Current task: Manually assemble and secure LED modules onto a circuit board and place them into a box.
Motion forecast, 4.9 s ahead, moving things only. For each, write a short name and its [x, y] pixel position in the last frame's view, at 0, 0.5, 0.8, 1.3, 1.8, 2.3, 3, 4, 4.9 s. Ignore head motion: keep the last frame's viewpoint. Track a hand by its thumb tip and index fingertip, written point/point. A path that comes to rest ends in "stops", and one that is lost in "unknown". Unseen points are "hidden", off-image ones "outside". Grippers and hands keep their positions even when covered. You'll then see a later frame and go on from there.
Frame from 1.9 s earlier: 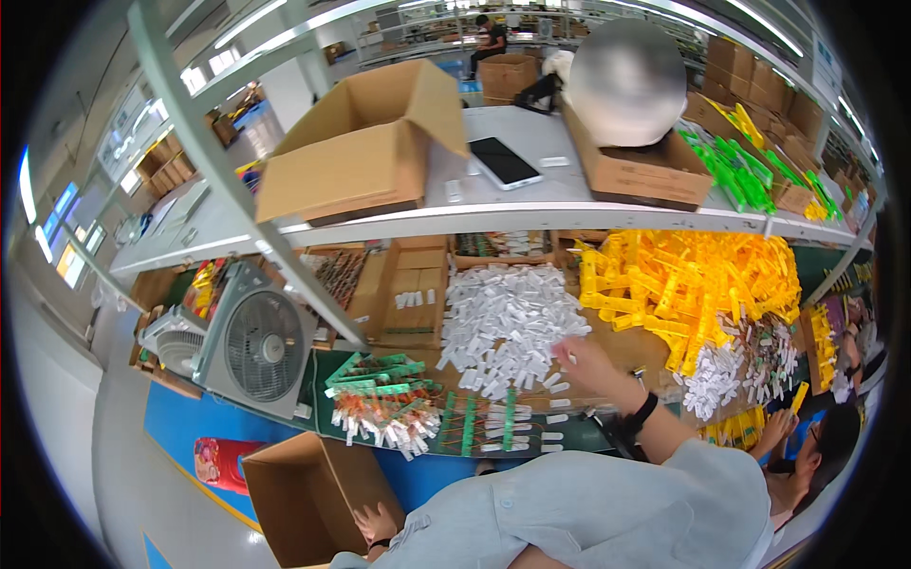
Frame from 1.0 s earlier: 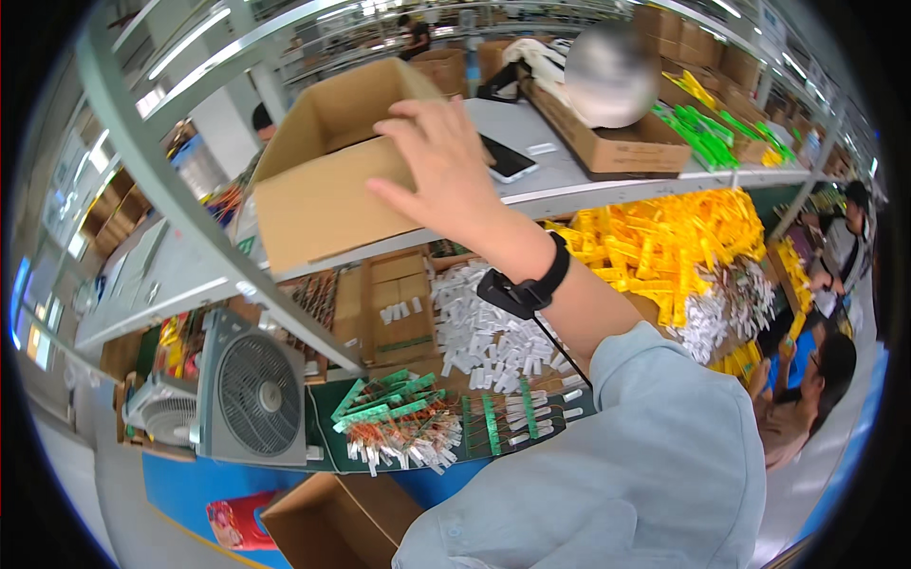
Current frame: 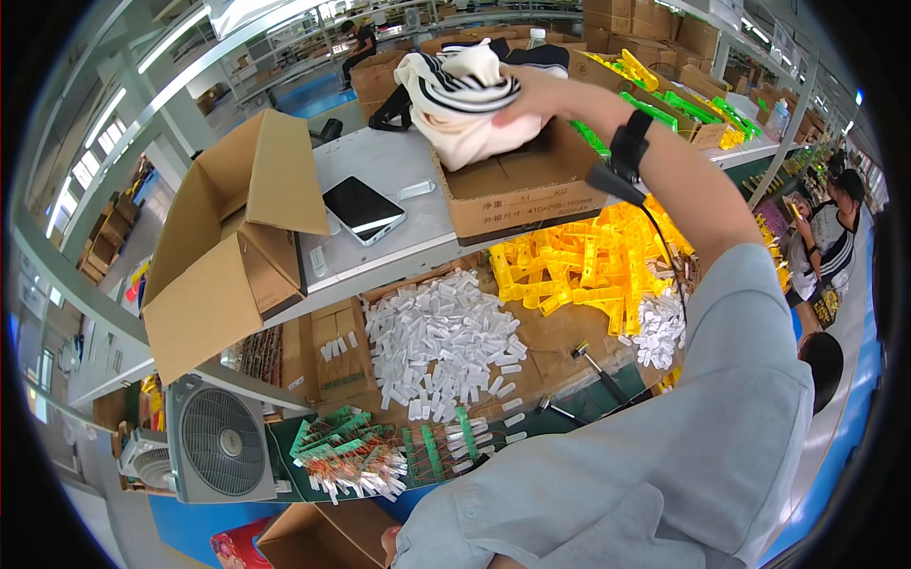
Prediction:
cream cloth with black stripes: [467, 100] [475, 68] [495, 99] stops
left hand: [400, 525]/[400, 525] [400, 533]/[401, 533] [299, 467]/[306, 468] [260, 324]/[225, 314] [399, 387]/[399, 384] [468, 398]/[465, 396] [387, 430]/[390, 430] [301, 292]/[262, 275] [365, 335]/[350, 318]
right hand: [495, 123]/[487, 79] [501, 52]/[502, 34] [574, 150]/[569, 96] [636, 404]/[643, 390] [602, 503]/[605, 510] [635, 484]/[633, 489] [632, 473]/[630, 478] [631, 506]/[626, 511] [639, 480]/[635, 487]

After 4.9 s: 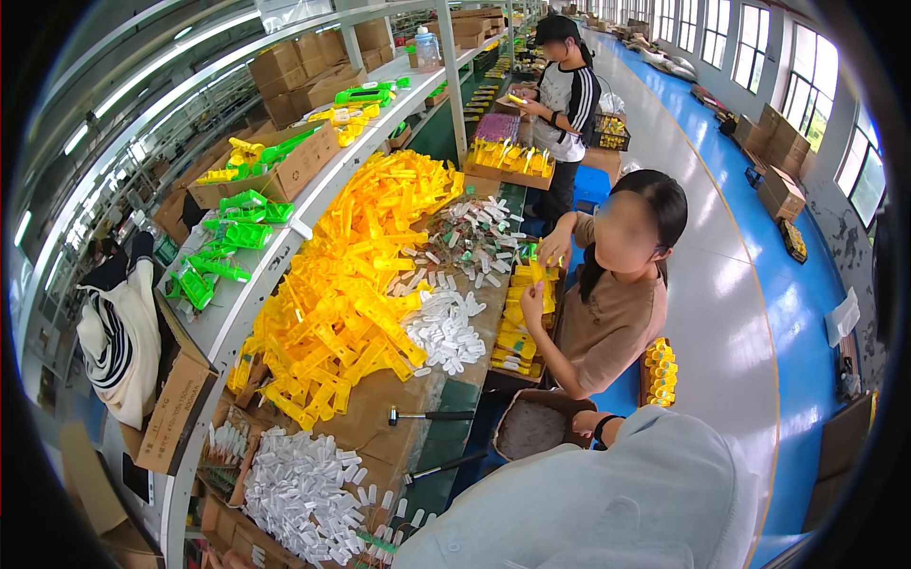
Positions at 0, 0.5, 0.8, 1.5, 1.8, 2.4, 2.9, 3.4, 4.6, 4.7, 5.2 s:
left hand: [226, 554]/[212, 548] [250, 551]/[236, 548] [258, 541]/[248, 537] [277, 549]/[269, 542] [306, 548]/[297, 542] [334, 528]/[323, 522] [345, 511]/[332, 505] [351, 523]/[337, 515] [379, 508]/[371, 504] [376, 513]/[370, 509] [366, 540]/[367, 537]
right hand: [573, 430]/[576, 436] [556, 425]/[562, 429] [560, 425]/[562, 428] [557, 421]/[557, 426] [484, 274]/[492, 226] [480, 218]/[468, 195] [562, 364]/[555, 365] [600, 412]/[599, 415] [613, 408]/[614, 413] [612, 426]/[613, 428] [591, 412]/[592, 418]

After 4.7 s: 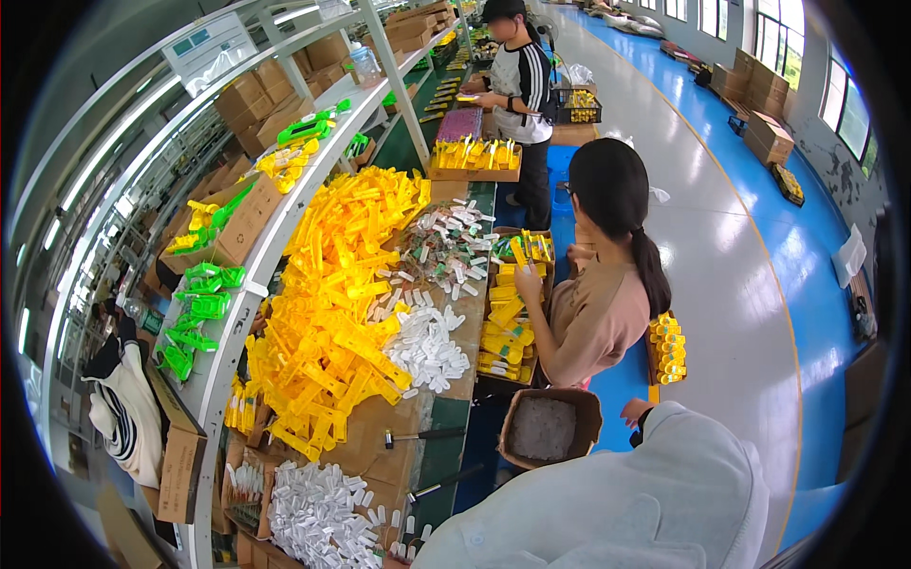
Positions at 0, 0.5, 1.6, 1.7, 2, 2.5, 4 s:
shallow cardboard tray: hidden hidden [543, 188] [543, 188] [479, 202] [410, 320] [374, 563]
left hand: [392, 530]/[387, 526] [388, 556]/[389, 552] [384, 563]/[382, 558] [382, 563]/[382, 559] outside outside outside
right hand: [615, 418]/[617, 419] [590, 409]/[592, 414] [521, 295]/[518, 297] [519, 277]/[517, 283] [485, 209]/[523, 226] [446, 338]/[445, 329] [426, 488]/[425, 481]

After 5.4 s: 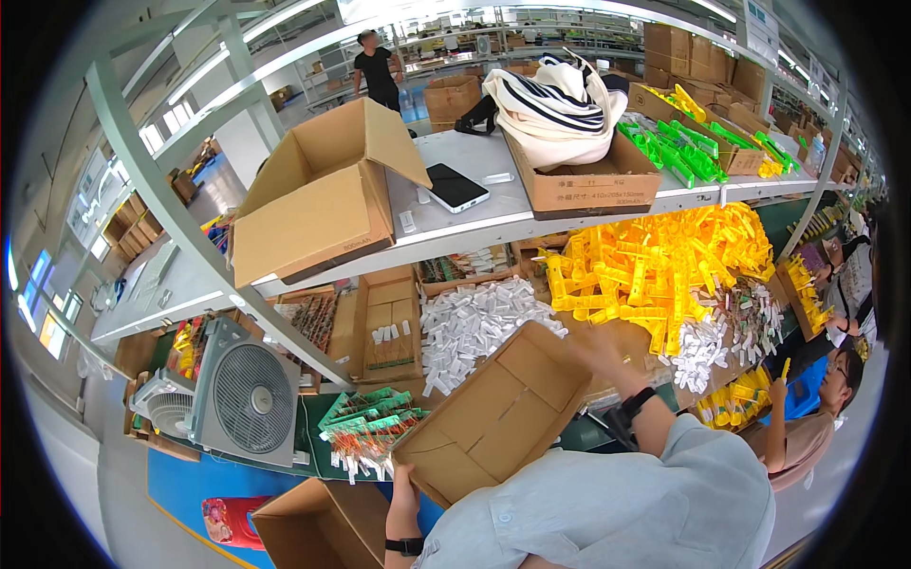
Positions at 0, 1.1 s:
shallow cardboard tray: [492, 413] [501, 468]
left hand: [409, 466]/[411, 450] [417, 536]/[422, 520]
right hand: [571, 351]/[585, 326] [568, 404]/[564, 406]

